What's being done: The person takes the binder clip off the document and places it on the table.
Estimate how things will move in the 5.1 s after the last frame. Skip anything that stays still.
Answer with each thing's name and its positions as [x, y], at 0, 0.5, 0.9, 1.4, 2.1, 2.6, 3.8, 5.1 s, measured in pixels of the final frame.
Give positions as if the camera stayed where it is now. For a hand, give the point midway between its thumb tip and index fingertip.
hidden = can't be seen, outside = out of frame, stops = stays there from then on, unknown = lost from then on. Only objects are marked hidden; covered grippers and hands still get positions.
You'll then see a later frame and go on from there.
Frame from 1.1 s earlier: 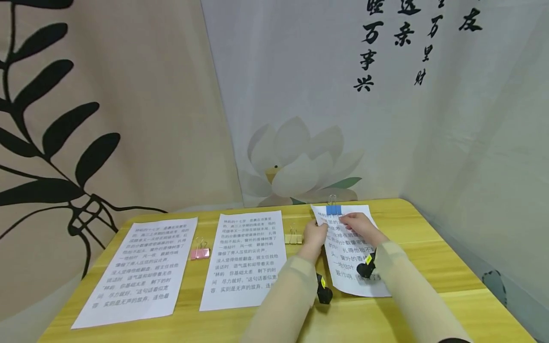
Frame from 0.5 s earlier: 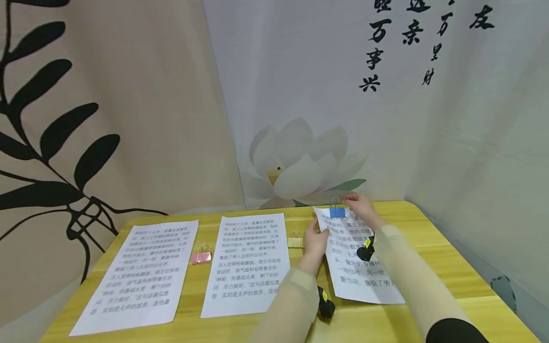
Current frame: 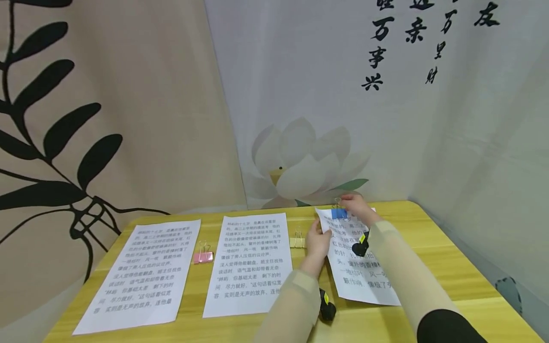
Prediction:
blue binder clip: [339, 212] [340, 213] [343, 215] [345, 214] [346, 211] [349, 199] [390, 218] [398, 235]
white printed document: [358, 256] [360, 258] [363, 262] [366, 262] [368, 261] [370, 260] [363, 256] [363, 252]
right hand: [335, 200] [334, 202] [336, 206] [338, 201] [340, 201] [344, 189] [384, 203] [389, 220]

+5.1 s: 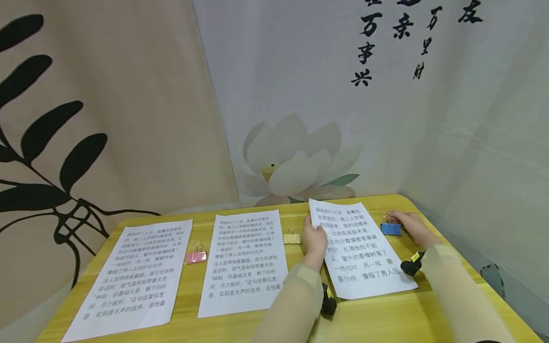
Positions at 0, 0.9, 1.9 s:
left hand: [309, 219] [317, 226] [346, 250]

